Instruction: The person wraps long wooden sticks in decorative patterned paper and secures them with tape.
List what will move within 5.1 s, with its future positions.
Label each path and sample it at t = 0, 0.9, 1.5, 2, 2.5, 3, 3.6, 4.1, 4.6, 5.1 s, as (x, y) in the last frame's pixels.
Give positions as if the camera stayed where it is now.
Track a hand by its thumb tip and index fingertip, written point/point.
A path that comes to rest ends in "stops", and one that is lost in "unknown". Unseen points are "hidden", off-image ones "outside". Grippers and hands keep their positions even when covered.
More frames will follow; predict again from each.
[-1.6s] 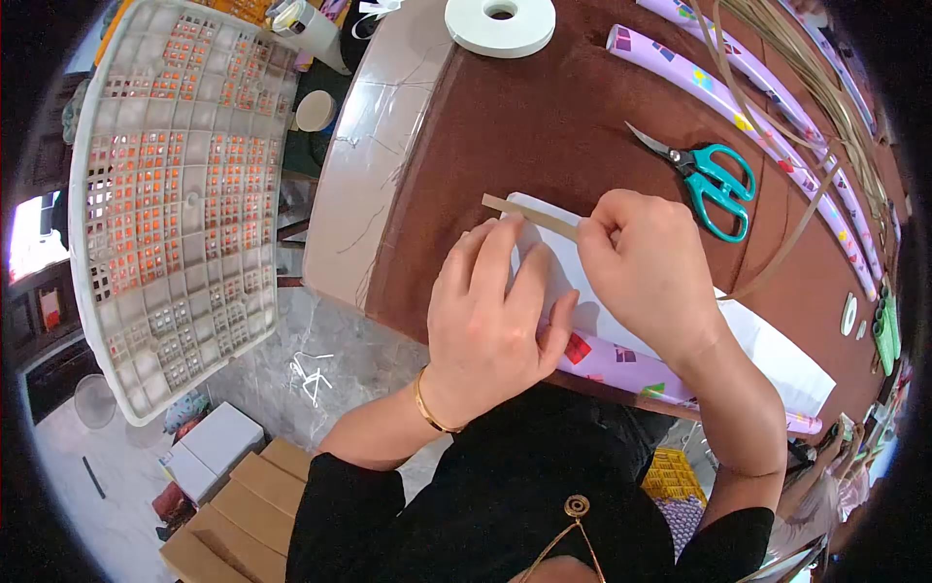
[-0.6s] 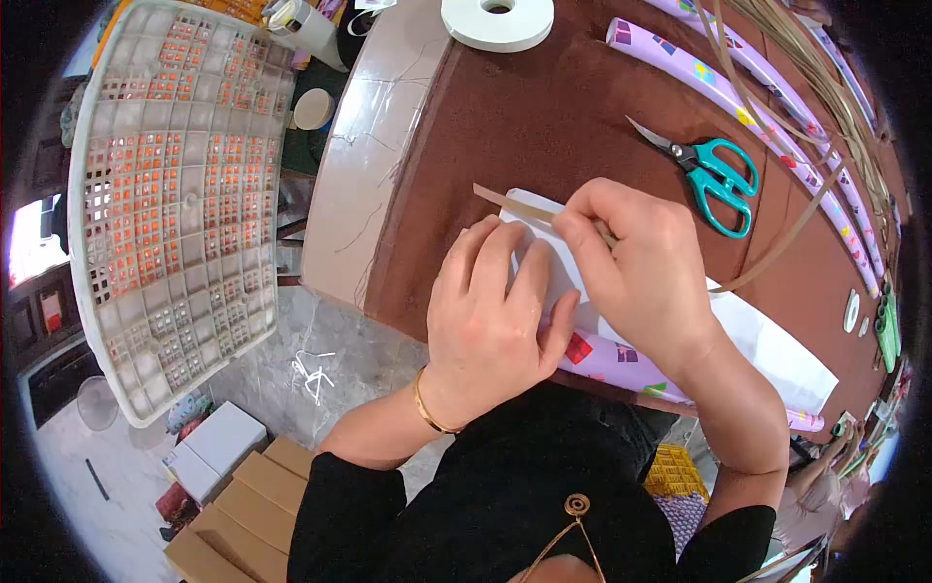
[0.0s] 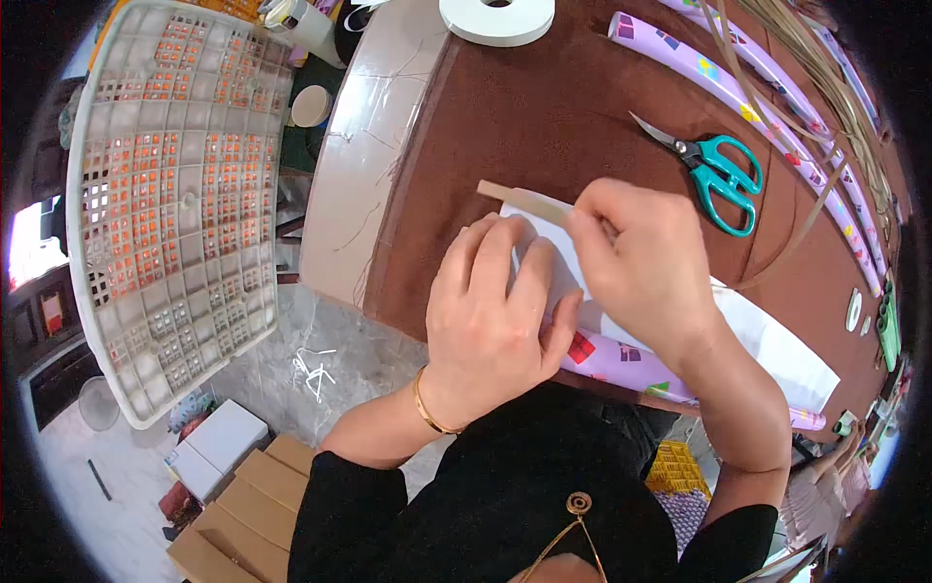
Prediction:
purple patterned wrapping paper roll: (664, 379) (664, 378) (664, 379) (724, 391) (745, 396) (750, 396) (740, 402) (741, 405) (721, 402) (729, 402)
long tan strip: (727, 289) (720, 293) (716, 294) (690, 277) (737, 310) (733, 303) (729, 303) (725, 305) (738, 313) (764, 329)
left hand: (562, 294)/(540, 247) (559, 295)/(541, 243) (559, 295)/(543, 245) (562, 292)/(549, 221) (558, 293)/(546, 225) (556, 293)/(546, 223) (646, 331)/(662, 274) (638, 333)/(632, 274) (708, 373)/(739, 321) (717, 389)/(737, 322)
right hand: (582, 215)/(592, 227) (584, 212)/(589, 225) (580, 213)/(588, 226) (707, 276)/(714, 289) (745, 308)/(748, 323) (738, 304)/(744, 314) (734, 301)/(741, 315) (730, 300)/(740, 318) (743, 315)/(749, 332) (785, 338)/(784, 348)

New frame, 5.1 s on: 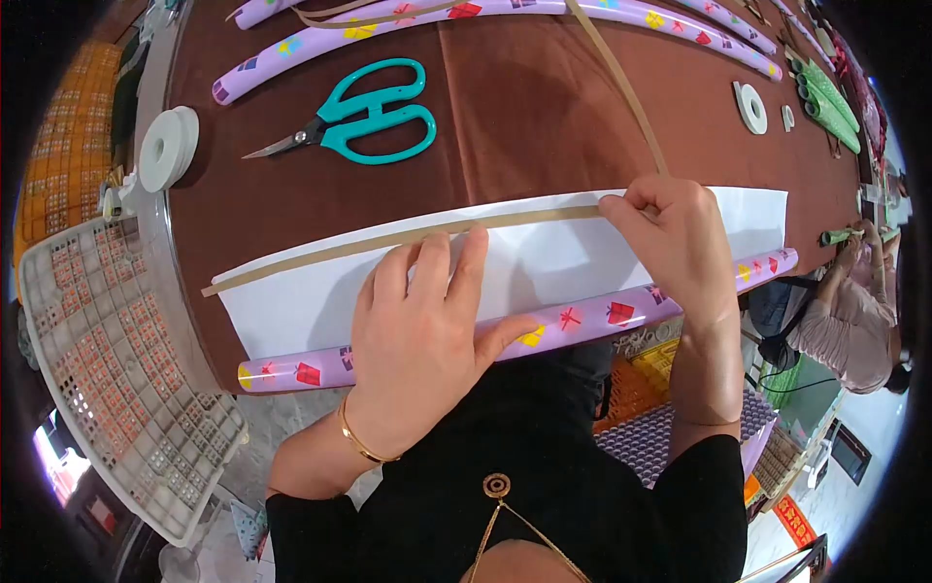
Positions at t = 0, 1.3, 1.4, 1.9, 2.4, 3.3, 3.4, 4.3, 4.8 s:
purple patterned wrapping paper roll: (575, 321) (626, 306) (631, 303) (627, 303) (636, 304) (635, 298) (632, 299) (650, 300) (651, 296)
long tan strip: (553, 214) (595, 206) (607, 206) (597, 207) (592, 207) (604, 204) (606, 203) (588, 201) (571, 218)
left hand: (516, 322)/(474, 239) (615, 297)/(600, 216) (626, 296)/(607, 212) (629, 292)/(613, 210) (637, 289)/(612, 209) (634, 270)/(651, 211) (634, 267)/(650, 211) (658, 223)/(679, 202) (680, 211)/(705, 197)
right hand: (612, 203)/(629, 213) (705, 204)/(715, 206) (752, 214)/(760, 221) (755, 204)/(765, 210) (748, 198)/(757, 204) (748, 195)/(758, 199) (748, 197)/(758, 203) (748, 197)/(758, 202) (757, 199)/(764, 205)

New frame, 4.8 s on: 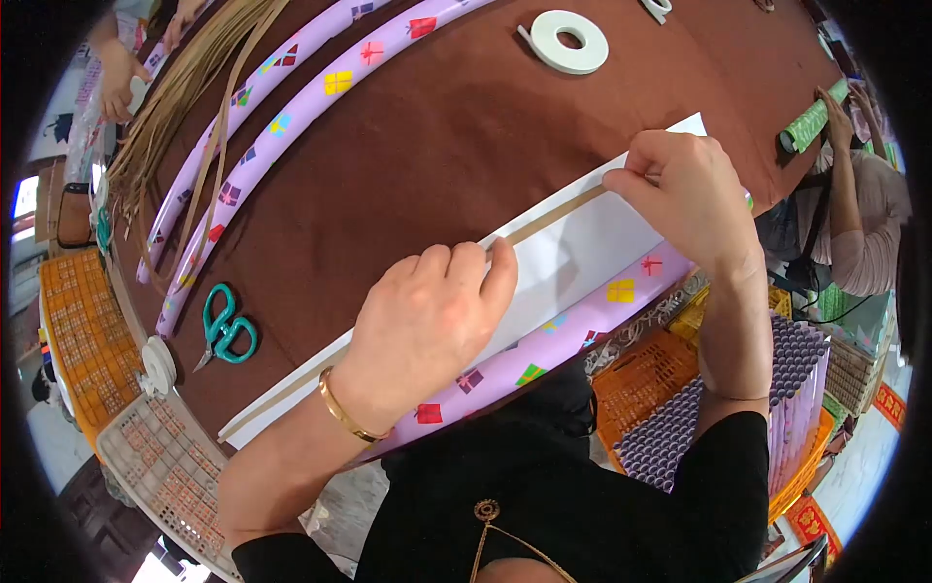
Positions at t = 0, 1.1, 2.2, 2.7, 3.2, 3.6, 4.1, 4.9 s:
purple patterned wrapping paper roll: (437, 405) (474, 378) (503, 361) (490, 397) (451, 422) (436, 390) (434, 404) (431, 399)
long tan strip: (364, 345) (584, 196) (592, 190) (601, 182) (610, 180) (377, 362) (377, 362) (377, 335)
left hand: (465, 286)/(497, 246) (556, 216)/(574, 194) (567, 209)/(596, 173) (569, 206)/(599, 173) (572, 221)/(605, 187) (493, 187)/(524, 108) (390, 444)/(346, 409) (381, 450)/(312, 402)
right hand: (620, 174)/(641, 171) (654, 155)/(671, 152) (686, 128)/(694, 126) (719, 114)/(741, 113) (676, 246)/(690, 216) (633, 315)/(644, 267) (623, 272)/(633, 210) (690, 180)/(698, 142)

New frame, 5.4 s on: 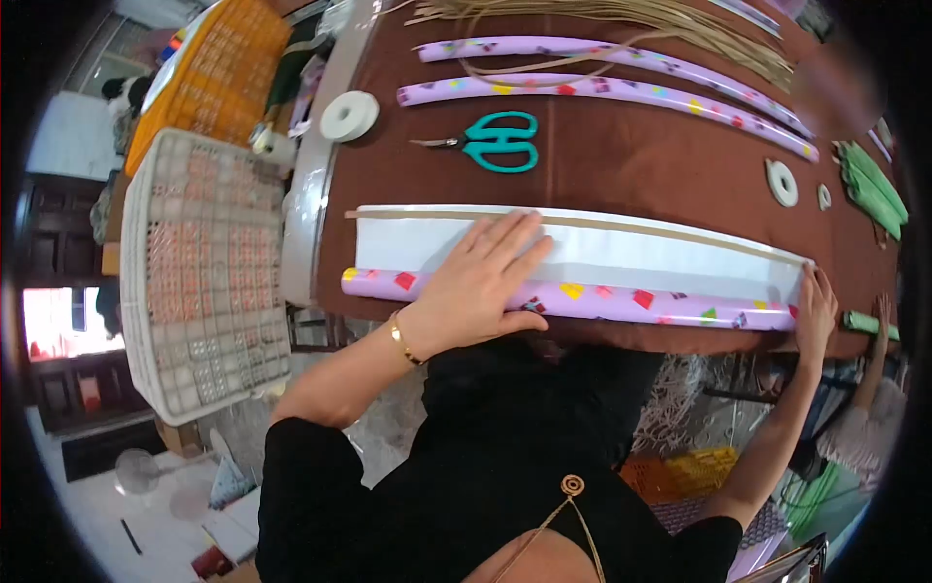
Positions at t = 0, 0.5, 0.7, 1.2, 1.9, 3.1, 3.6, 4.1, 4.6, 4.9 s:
left hand: (540, 323)/(547, 241) (478, 317)/(465, 225) (450, 311)/(426, 220) (417, 301)/(382, 220) (382, 263)/(357, 218) (349, 204)/(339, 205) (383, 241)/(377, 199) (497, 306)/(499, 236) (522, 312)/(523, 234) (573, 315)/(574, 236)
right hand: (807, 279)/(810, 265) (807, 282)/(811, 265) (808, 282)/(812, 264) (810, 282)/(813, 264) (814, 283)/(815, 266) (814, 281)/(814, 263) (806, 282)/(808, 265) (818, 270)/(807, 263) (805, 221)/(813, 201) (582, 280)/(601, 221)

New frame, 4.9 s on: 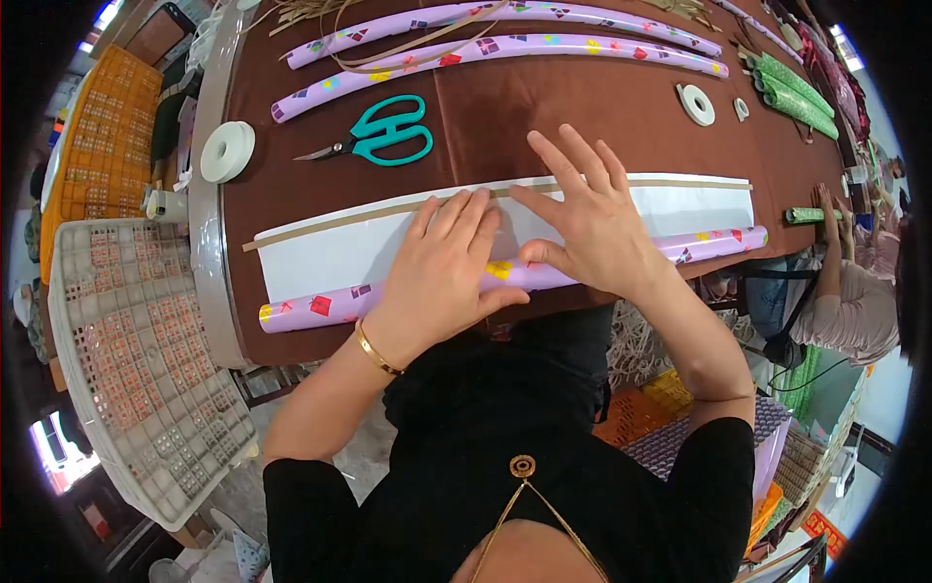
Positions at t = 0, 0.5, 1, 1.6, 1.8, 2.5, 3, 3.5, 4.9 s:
purple patterned wrapping paper roll: (536, 273) (537, 273) (541, 269) (537, 190) (556, 175) (552, 174) (565, 141) (551, 152) (554, 149)
long tan strip: (521, 189) (523, 190) (500, 181) stops
left hand: (515, 294)/(494, 212) (509, 299)/(486, 219) (470, 299)/(457, 275) (415, 210)/(404, 206) (426, 242)/(409, 236) (400, 237)/(381, 237) (384, 177)/(368, 178) (370, 184)/(351, 177) (384, 208)/(372, 204)
right hand: (515, 257)/(520, 189) (565, 241)/(571, 185) (611, 271)/(606, 243) (638, 193)/(641, 181) (668, 143)/(675, 142) (691, 153)/(693, 140) (705, 151)/(713, 141) (678, 179)/(684, 152) (704, 128)/(710, 114)

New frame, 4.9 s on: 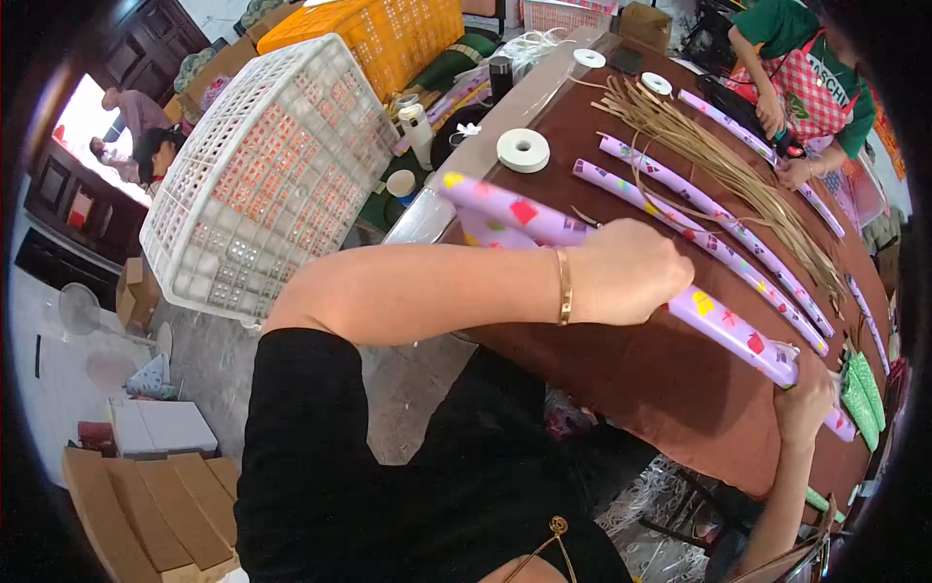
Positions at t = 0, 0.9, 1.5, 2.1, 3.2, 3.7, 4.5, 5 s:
purple patterned wrapping paper roll: (725, 325) (685, 339) (629, 386) (645, 379) (674, 385) (671, 382) (688, 393) (679, 388)
left hand: (654, 288)/(650, 281) (630, 298)/(628, 296) (587, 384)/(593, 356) (594, 369)/(612, 346) (609, 352)/(616, 336) (611, 344)/(613, 332) (615, 342)/(609, 333) (606, 343)/(611, 333)
right hand: (790, 366)/(797, 358) (723, 396)/(757, 370) (673, 429)/(700, 408) (681, 420)/(702, 404) (716, 408)/(737, 388) (699, 393)/(724, 365) (765, 424)/(780, 413) (770, 406)/(781, 393)

